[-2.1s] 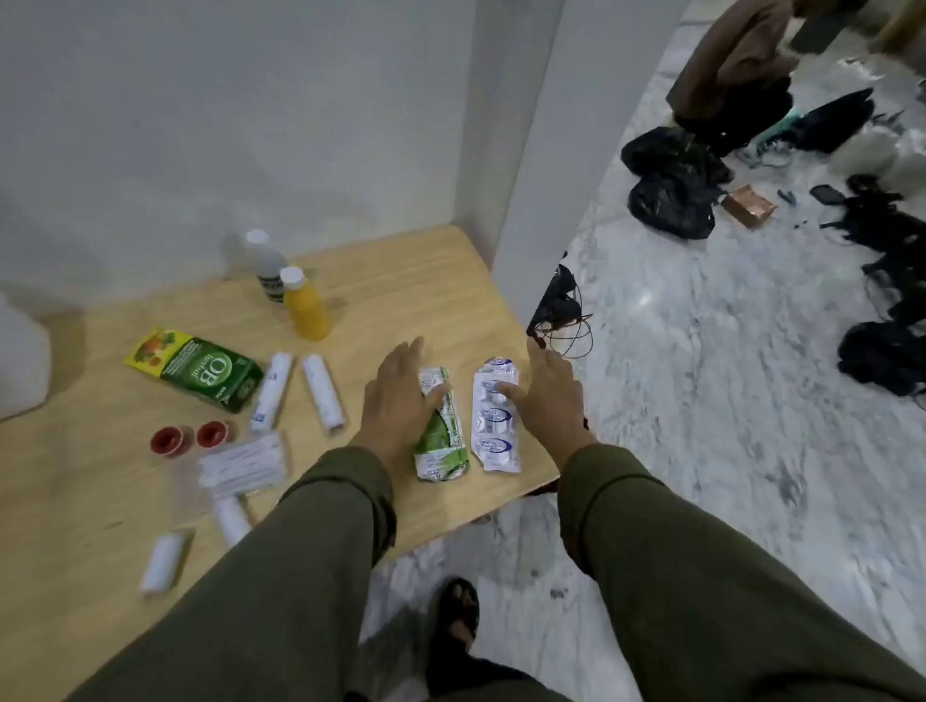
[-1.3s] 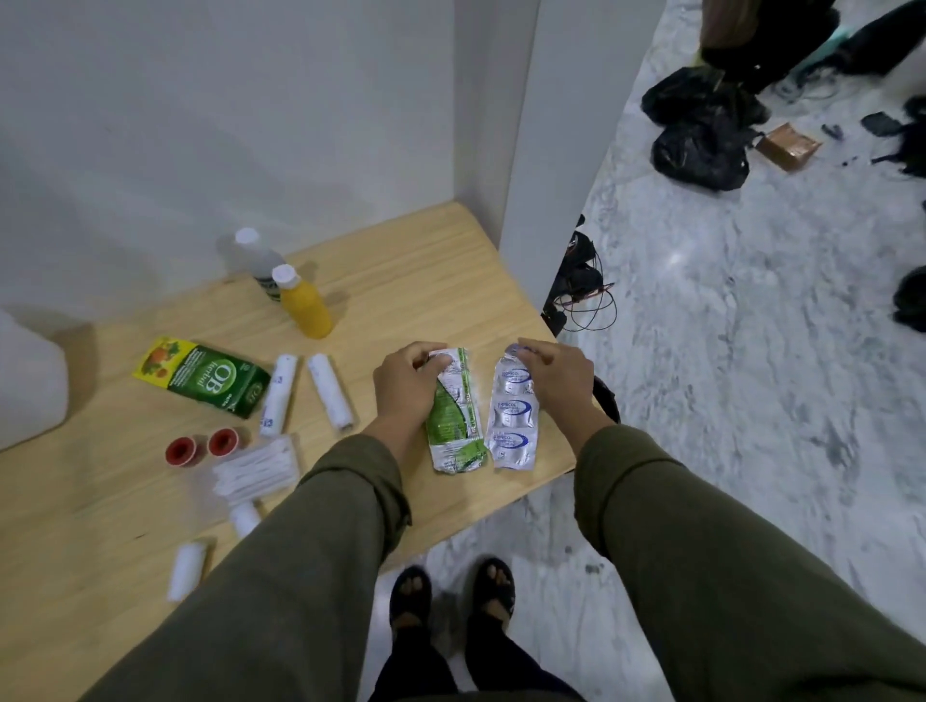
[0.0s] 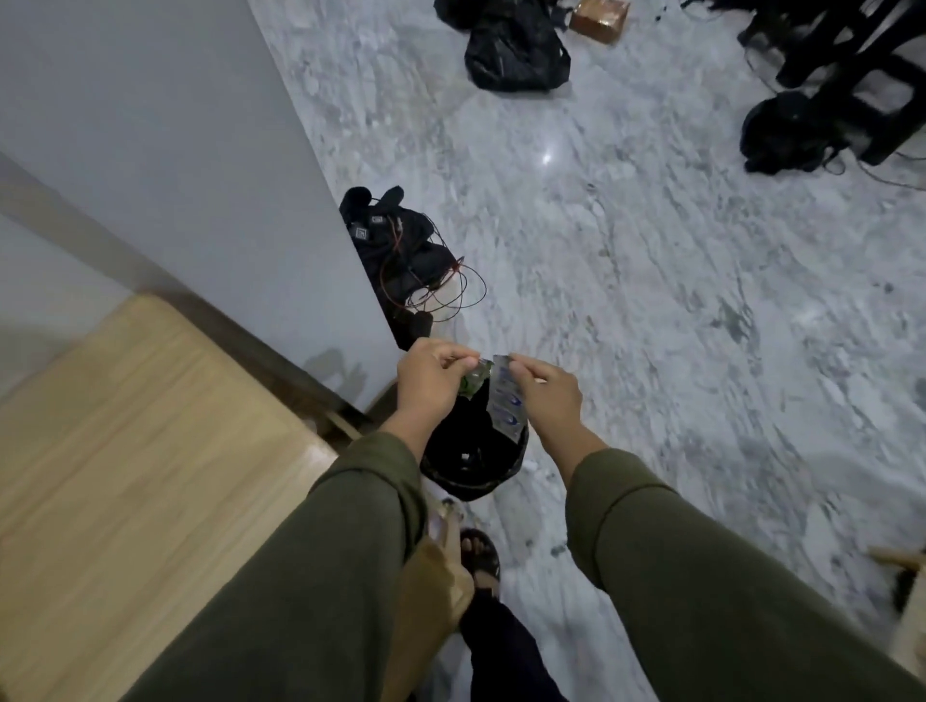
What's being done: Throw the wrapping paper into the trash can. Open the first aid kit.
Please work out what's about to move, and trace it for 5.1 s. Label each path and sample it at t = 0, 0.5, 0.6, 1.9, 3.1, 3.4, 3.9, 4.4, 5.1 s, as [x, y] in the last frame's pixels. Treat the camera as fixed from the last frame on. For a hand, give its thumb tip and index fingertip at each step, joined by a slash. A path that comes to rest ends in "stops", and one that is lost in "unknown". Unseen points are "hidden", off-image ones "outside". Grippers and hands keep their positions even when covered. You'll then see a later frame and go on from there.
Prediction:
green and white wrapper: [475, 379] [457, 448] [457, 448] hidden hidden hidden hidden hidden hidden
left hand: [472, 357]/[474, 352] [460, 392]/[435, 334] [453, 392]/[429, 325] unknown
right hand: [513, 365]/[507, 360] [498, 380]/[519, 346] [496, 378]/[520, 337] outside outside outside outside outside outside

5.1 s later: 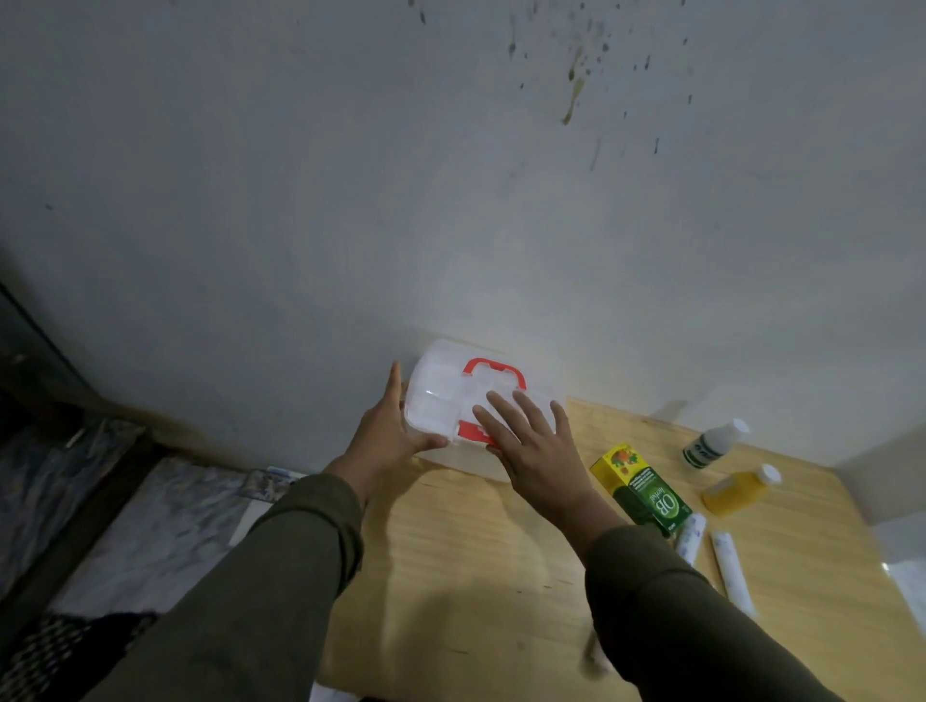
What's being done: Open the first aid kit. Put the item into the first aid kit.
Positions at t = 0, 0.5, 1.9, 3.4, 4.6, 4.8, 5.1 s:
translucent first aid kit with red handle: [480, 405] [483, 394] [487, 388] stops
green and yellow medicine box: [641, 491] hidden hidden [657, 470] [520, 414] [518, 404] [512, 400]
left hand: [453, 434]/[400, 359] [450, 413]/[419, 355] [446, 409]/[419, 358] [545, 446]/[507, 400] [492, 427]/[472, 378] stops
right hand: [488, 450]/[483, 409] [515, 353]/[509, 315] [515, 330]/[537, 269] [651, 480]/[679, 418] [521, 420]/[532, 369] [521, 413]/[532, 381] [515, 405]/[523, 374]

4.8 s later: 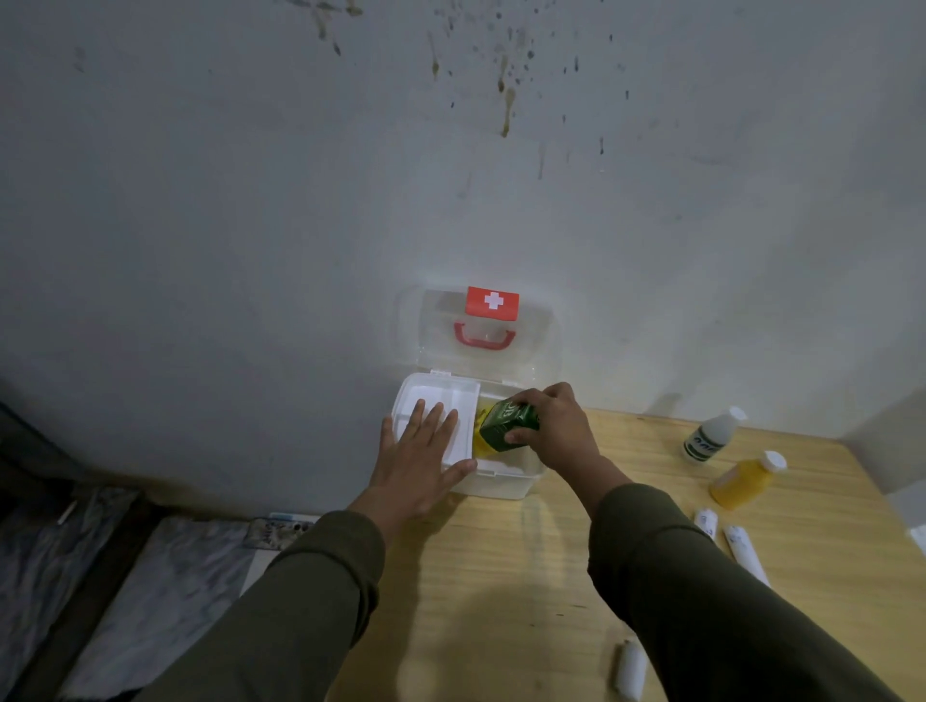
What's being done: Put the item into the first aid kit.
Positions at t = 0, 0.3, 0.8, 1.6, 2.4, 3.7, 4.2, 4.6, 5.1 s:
green and yellow medicine box: [503, 426] [497, 422] [501, 424] [485, 436] stops
clear bag of cotton swabs: [661, 598] [661, 598] [661, 598] [661, 598] [661, 598] [661, 598] [664, 592] [679, 598] [658, 484]
left hand: [473, 460]/[454, 404] [476, 457]/[454, 403] [480, 456]/[455, 404] [472, 457]/[453, 406] [472, 458]/[454, 406] [576, 631]/[544, 566] [574, 634]/[545, 564] [575, 634]/[545, 562] [528, 527]/[505, 475]
right hand: [508, 435]/[515, 398] [500, 427]/[506, 392] [498, 418]/[519, 391] [494, 407]/[507, 392] [482, 388]/[497, 383] [691, 630]/[696, 558] [696, 649]/[695, 569] [712, 648]/[708, 564] [680, 513]/[698, 445]

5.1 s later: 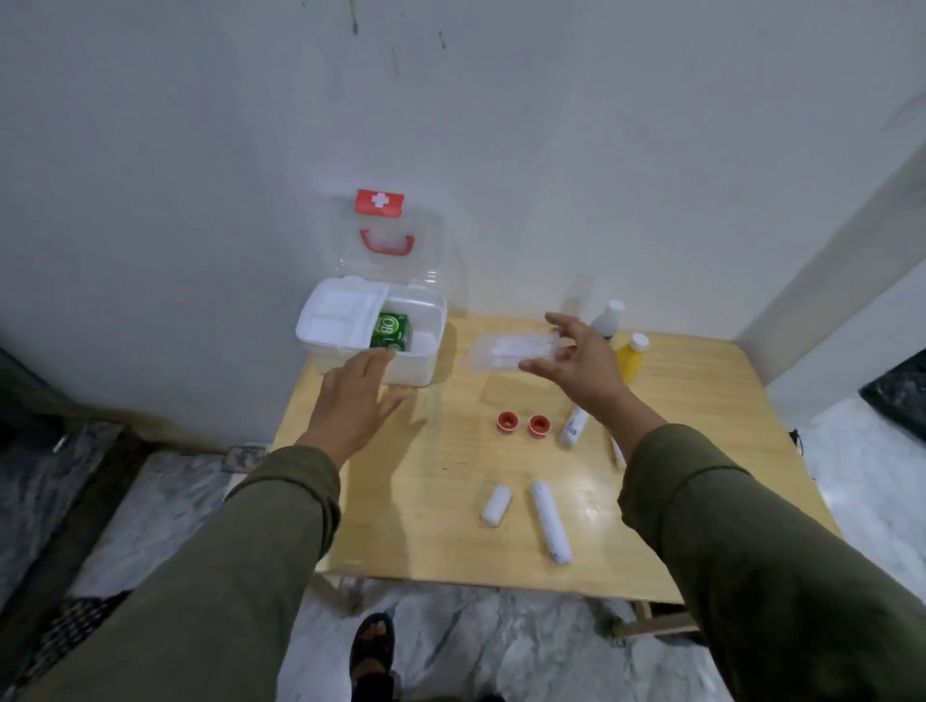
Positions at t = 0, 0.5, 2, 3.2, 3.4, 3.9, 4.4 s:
clear bag of cotton swabs: [515, 350] [417, 316] [387, 344] hidden hidden [385, 351] [385, 351]
left hand: [404, 387]/[389, 349] [367, 351]/[351, 295] [372, 355]/[360, 302] [396, 337]/[385, 285] [425, 345]/[418, 290] [542, 352]/[530, 299] [607, 328]/[620, 292]
right hand: [517, 362]/[544, 312] [414, 325]/[439, 275] [359, 297]/[387, 295] [420, 309]/[428, 281] [449, 315]/[456, 282] [585, 325]/[592, 284] [639, 360]/[640, 333]

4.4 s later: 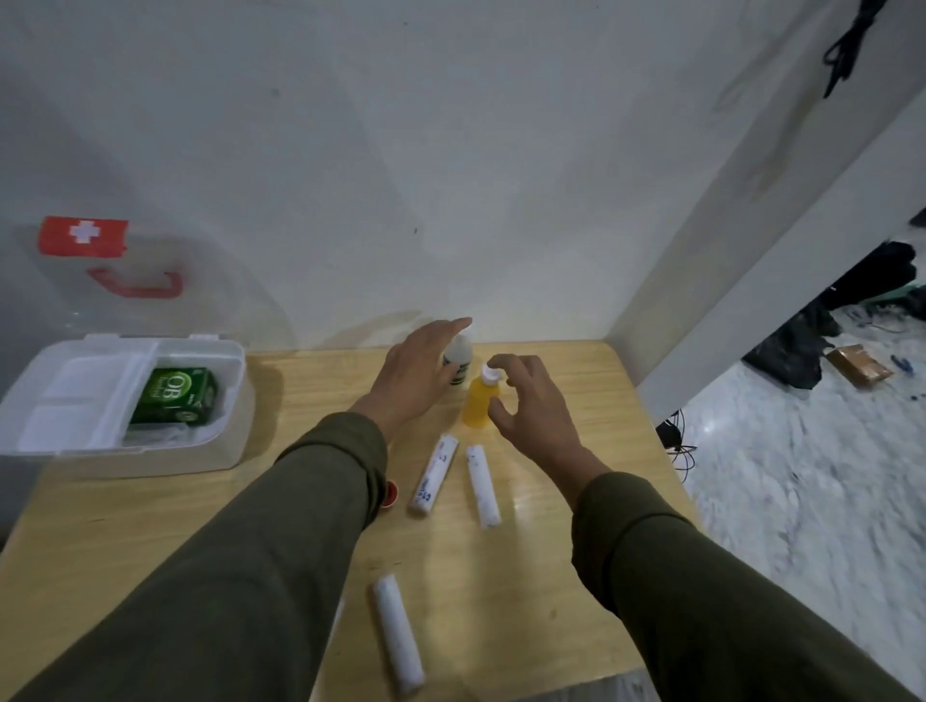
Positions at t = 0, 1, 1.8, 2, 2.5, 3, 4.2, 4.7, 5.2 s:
white bottle with green label: [459, 358] [443, 359] [196, 301] [164, 314] [173, 348] [183, 354] [204, 357] stops
yellow bottle with white cap: [480, 397] [476, 394] [245, 329] [201, 334] [189, 371] [195, 387] [208, 404] stops
left hand: [453, 362]/[463, 316] [444, 343]/[450, 327] [179, 271]/[190, 249] [150, 286]/[162, 267] [167, 322]/[178, 303] [182, 329]/[192, 311] [179, 338]/[201, 319] [345, 369]/[355, 345] [450, 462]/[455, 428]
right hand: [490, 400]/[489, 366] [480, 380]/[479, 361] [242, 305]/[249, 276] [197, 308]/[206, 280] [180, 347]/[186, 323] [187, 369]/[193, 342] [210, 388]/[219, 359] [409, 432]/[424, 396] [478, 466]/[483, 432]

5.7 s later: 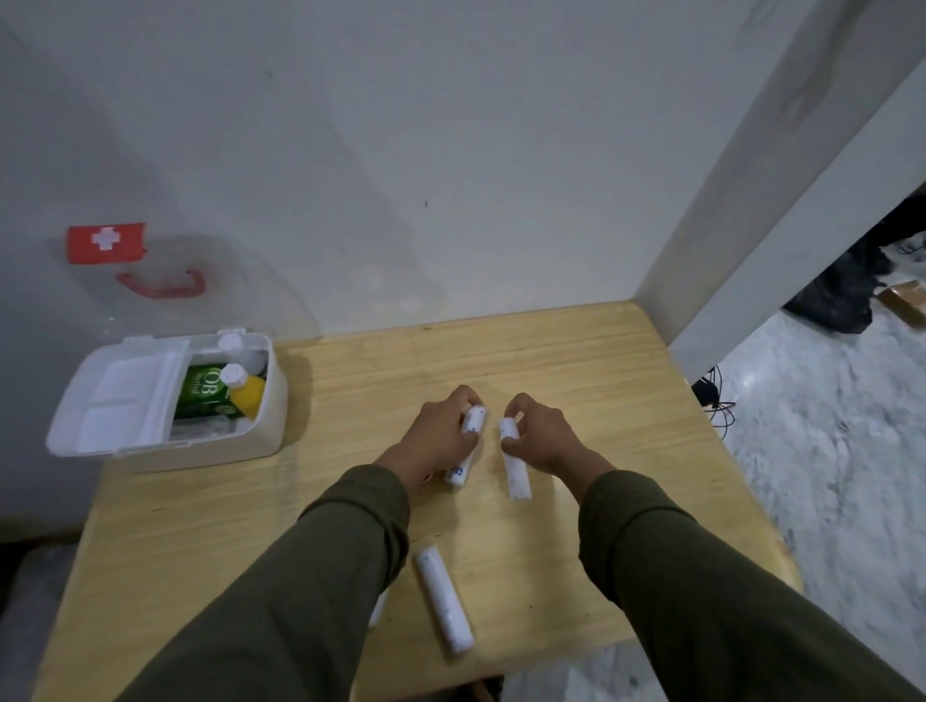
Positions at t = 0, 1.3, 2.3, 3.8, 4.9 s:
white bandage roll with blue print: [466, 444] [179, 395] [215, 414] [195, 416] [195, 416]
white wrapped bandage roll: [515, 459] [205, 393] [234, 417] stops
small red tape roll: hidden hidden hidden [381, 471] [74, 368]
small red tape roll: hidden hidden hidden [413, 475] [97, 367]
left hand: [477, 427]/[481, 407] [184, 375]/[172, 359] [205, 409]/[203, 399] [396, 492]/[385, 453] [83, 389]/[74, 351]
right hand: [500, 441]/[506, 417] [213, 374]/[216, 360] [243, 411]/[241, 401] [415, 484]/[419, 452] [126, 375]/[145, 342]

